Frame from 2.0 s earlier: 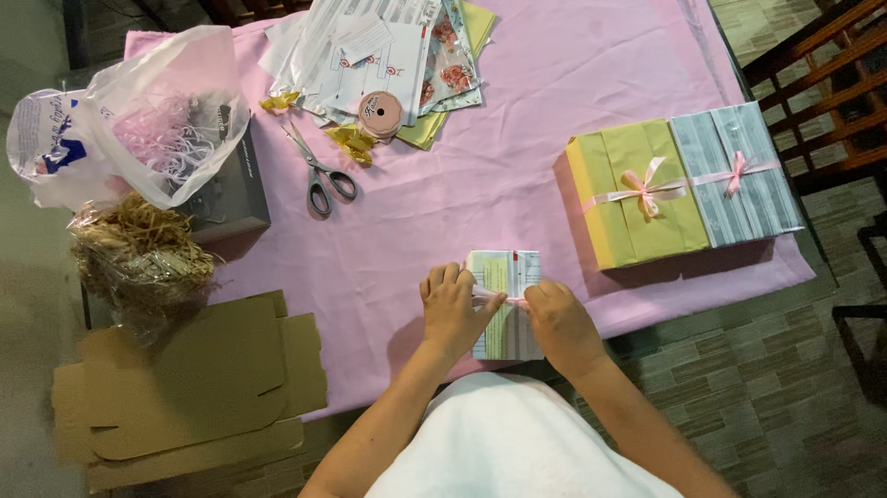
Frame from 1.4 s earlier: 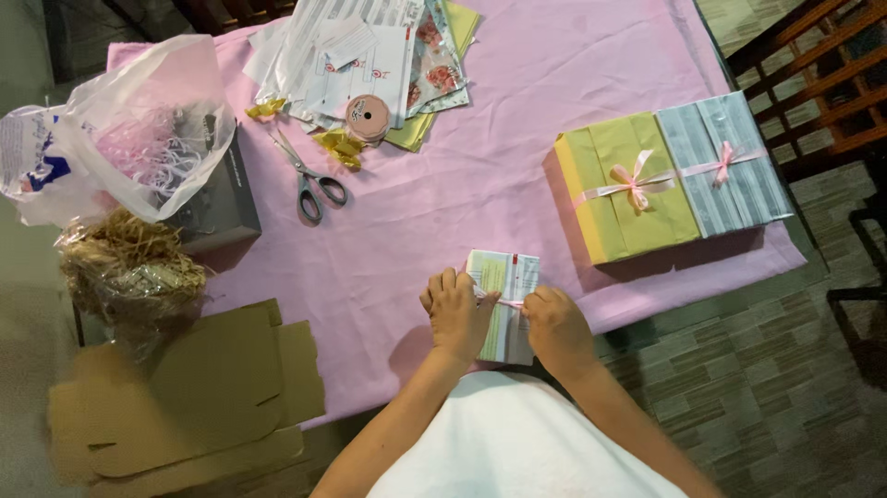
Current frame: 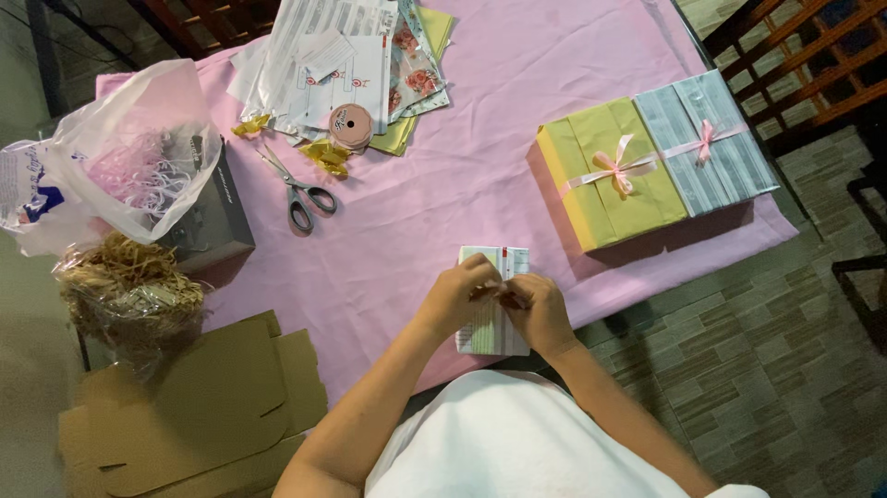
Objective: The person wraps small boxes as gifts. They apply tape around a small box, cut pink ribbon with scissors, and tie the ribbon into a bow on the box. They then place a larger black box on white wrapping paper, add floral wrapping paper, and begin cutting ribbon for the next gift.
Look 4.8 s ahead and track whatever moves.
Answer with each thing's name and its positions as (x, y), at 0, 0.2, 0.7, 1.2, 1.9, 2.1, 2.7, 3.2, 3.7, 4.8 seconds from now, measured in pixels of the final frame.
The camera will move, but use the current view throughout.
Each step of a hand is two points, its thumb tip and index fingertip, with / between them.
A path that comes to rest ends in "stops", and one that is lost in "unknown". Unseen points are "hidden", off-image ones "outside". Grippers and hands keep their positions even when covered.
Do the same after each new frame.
small striped gift box: (493, 300) (495, 300) (494, 299) (492, 297) (494, 297) (496, 296) (494, 296) (495, 296) (495, 299) (503, 270)
pink ribbon bow: (499, 288) (499, 282) (494, 291) (494, 290) (497, 294) (499, 293) (497, 292) (495, 294) (495, 296) (506, 269)
left hand: (495, 294)/(496, 284) (499, 277)/(492, 273) (497, 271)/(480, 251) (493, 295)/(488, 291) (492, 292)/(489, 293) (492, 291)/(491, 296) (493, 296)/(488, 296) (483, 283)/(480, 285) (479, 288)/(474, 284) (479, 303)/(471, 258)
right hand: (500, 297)/(502, 292) (503, 297)/(502, 290) (508, 300)/(500, 294) (504, 298)/(501, 289) (496, 298)/(508, 288) (498, 297)/(506, 290) (505, 303)/(500, 298) (510, 304)/(504, 296) (515, 308)/(515, 304) (512, 317)/(533, 291)

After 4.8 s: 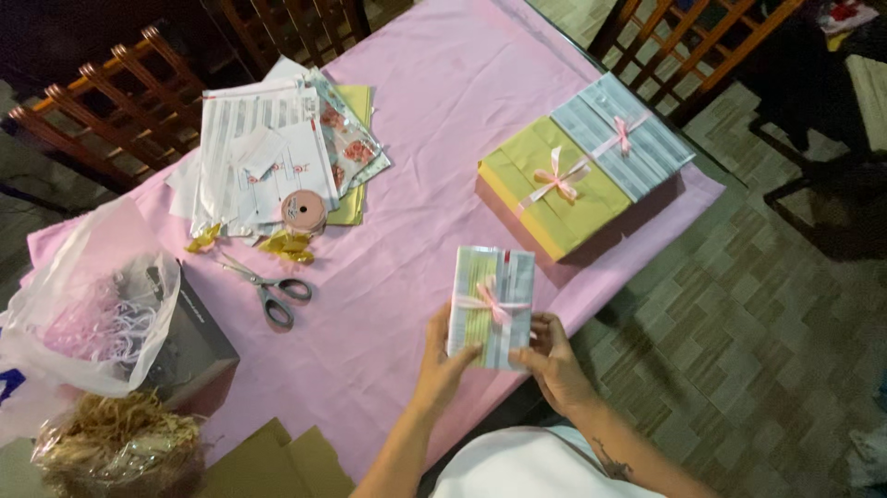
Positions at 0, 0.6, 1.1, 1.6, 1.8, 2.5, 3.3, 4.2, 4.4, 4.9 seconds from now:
small striped gift box: (491, 307) (532, 74) (526, 84) stops
pink ribbon bow: (492, 304) (533, 73) (527, 75) (536, 77) stops
white wrapping paper with small flowers: (369, 160) (369, 160) (369, 160) (369, 160) (369, 160) (369, 160) (338, 130) (241, 112) (255, 118) (313, 130)
rose-patterned wrapping paper: (349, 144) (349, 144) (349, 144) (349, 144) (349, 144) (349, 144) (339, 134) (254, 123) (272, 128) (274, 154)
pack of gray striped wrapping paper: (256, 138) (256, 138) (256, 138) (256, 138) (256, 138) (256, 138) (256, 138) (241, 151) (243, 144) (232, 154)
left hand: (477, 346)/(456, 303) (494, 100)/(482, 97) (490, 95)/(481, 92) (492, 151)/(470, 138) (458, 298)/(436, 285) (287, 344)/(268, 328) (321, 225)/(297, 190) (323, 210)/(293, 187) (321, 203)/(291, 186) (265, 188)/(268, 194)
right hand: (513, 350)/(524, 317) (617, 188)/(624, 166) (647, 188)/(649, 174) (619, 180)/(615, 174) (537, 207)/(534, 203) (345, 202)/(348, 195) (352, 179)/(364, 140) (305, 159)/(300, 158) (303, 187)/(291, 168) (352, 164)/(345, 148)

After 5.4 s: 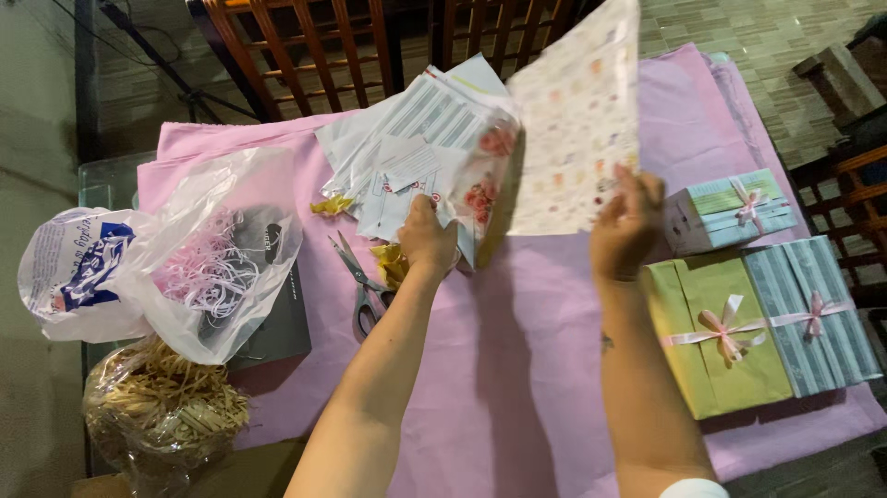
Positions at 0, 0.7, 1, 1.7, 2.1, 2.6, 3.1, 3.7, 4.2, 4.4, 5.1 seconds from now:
white wrapping paper with small flowers: (575, 131) (585, 438) (582, 423) (425, 421) (402, 419) (443, 409) (476, 396) (475, 381) (474, 381) (479, 378) (510, 355)
rose-patterned wrapping paper: (486, 180) (513, 200) stops
left hand: (457, 220)/(432, 205) (471, 396)/(494, 403) (489, 454)/(517, 467) (415, 454)/(413, 441) outside/(426, 448) (462, 473)/(471, 486) (436, 489)/(423, 461) outside outside outside outside
right hand: (621, 195)/(618, 166) (651, 415)/(669, 386) (646, 460)/(660, 436) outside/(427, 482) outside outside (564, 445)/(559, 440) (555, 436)/(556, 431) (561, 411)/(567, 409) (566, 394)/(574, 392) (598, 259)/(603, 247)

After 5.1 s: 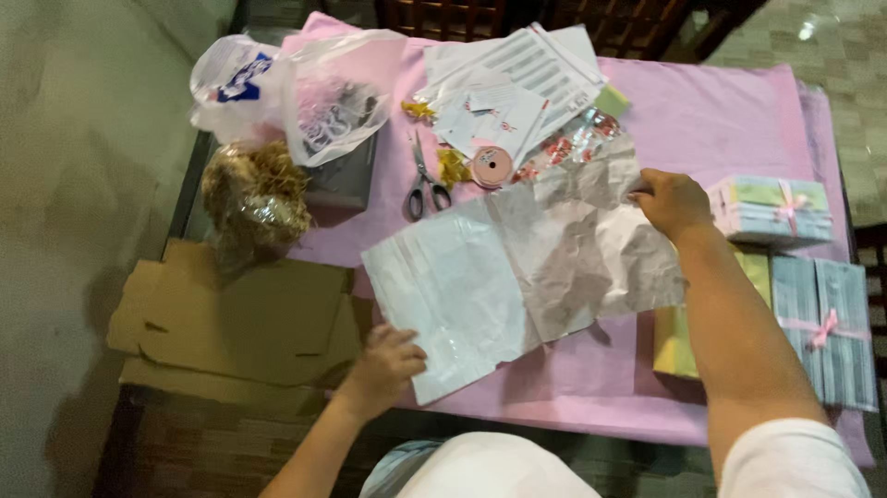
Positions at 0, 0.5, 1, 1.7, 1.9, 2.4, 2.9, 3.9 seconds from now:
white wrapping paper with small flowers: (527, 266) (529, 280) (541, 284) stops
white plastic bag with blue logo: (295, 94) (295, 94) (288, 97) (306, 109) (308, 110) (312, 109) (308, 96) (330, 91)
black dash cam box: (341, 174) (341, 174) (339, 164) (326, 152) (321, 148) (327, 144) (470, 261) (500, 299)
left hand: (407, 368)/(422, 370) (416, 350)/(417, 321) (296, 180)/(272, 98) (288, 141)/(295, 138) (275, 134)/(293, 141) (283, 138)/(291, 140) (330, 159)/(292, 115) (371, 202)/(364, 112)
right hand: (630, 196)/(637, 188) (494, 211)/(496, 195) (344, 176)/(360, 185) (327, 160)/(352, 169) (327, 154)/(334, 167) (328, 162)/(345, 169) (502, 286)/(498, 271) (538, 315)/(531, 288)

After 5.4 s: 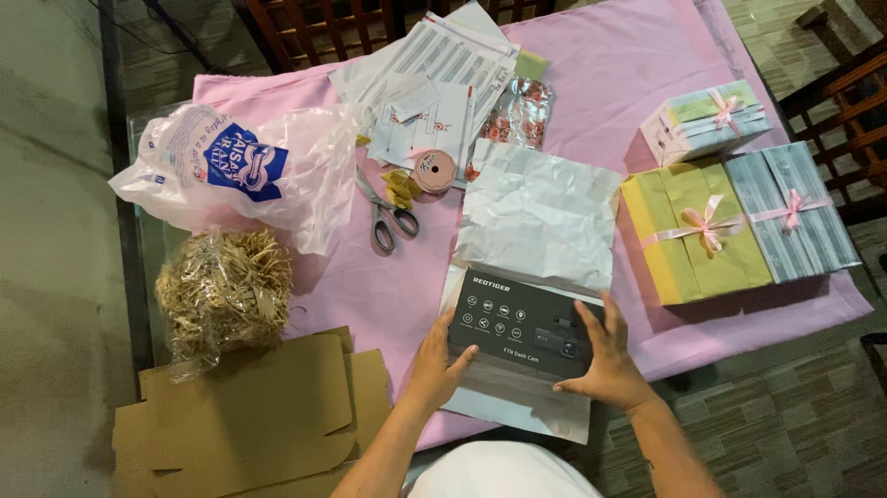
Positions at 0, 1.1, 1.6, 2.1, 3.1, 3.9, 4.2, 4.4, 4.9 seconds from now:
white wrapping paper with small flowers: (531, 270) (531, 270) (531, 270) (528, 289) (526, 248) stops
rose-patterned wrapping paper: (518, 118) (518, 118) (518, 118) (518, 118) (515, 129) (484, 93) (499, 101) (497, 91) (514, 89)
black dash cam box: (527, 326) (528, 307) (521, 313) (520, 321) (515, 337) stops
left hand: (475, 350)/(450, 309) (477, 364)/(444, 316) (463, 327)/(437, 293) (459, 306)/(451, 287) (491, 195)/(483, 172) (473, 145)/(471, 136) (481, 130)/(475, 123) (474, 126)/(467, 114) (495, 140)/(498, 121)
right hand: (555, 394)/(575, 298) (499, 357)/(566, 314) (478, 345)/(544, 293) (479, 343)/(536, 299) (534, 145)/(543, 139) (483, 138)/(482, 127) (508, 130)/(522, 127) (536, 120)/(542, 116) (543, 110)/(544, 110)

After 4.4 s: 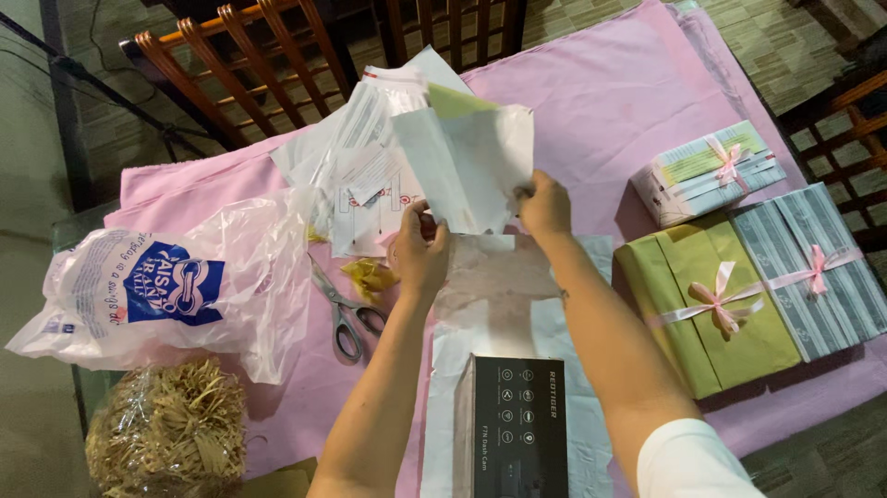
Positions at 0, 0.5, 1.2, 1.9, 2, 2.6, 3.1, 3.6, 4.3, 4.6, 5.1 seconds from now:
rose-patterned wrapping paper: (467, 166) (485, 167) (555, 110) (522, 218) (549, 201) (590, 184) (597, 68) (468, 146) (488, 164) stops
pack of gray striped wrapping paper: (371, 136) (371, 136) (371, 136) (371, 136) (371, 136) (380, 152) (367, 139) (344, 140) (399, 156) stops
left hand: (442, 220)/(432, 206) (468, 243)/(469, 216) (453, 238)/(444, 210) (495, 286)/(488, 270) (500, 280)/(505, 269) (461, 207)/(448, 172) (412, 170)/(405, 163) (392, 197)/(389, 189) (445, 368)/(436, 346) outside/(476, 458) (440, 350)/(430, 325)
right hand: (516, 190)/(523, 183) (523, 179)/(525, 177) (616, 110)/(611, 110) (629, 250)/(636, 258) (638, 259)/(642, 260) (630, 199)/(640, 187) (623, 121)/(644, 90) (510, 166)/(511, 156) (561, 291)/(563, 276) (566, 316)/(577, 266) (534, 251)/(536, 228)

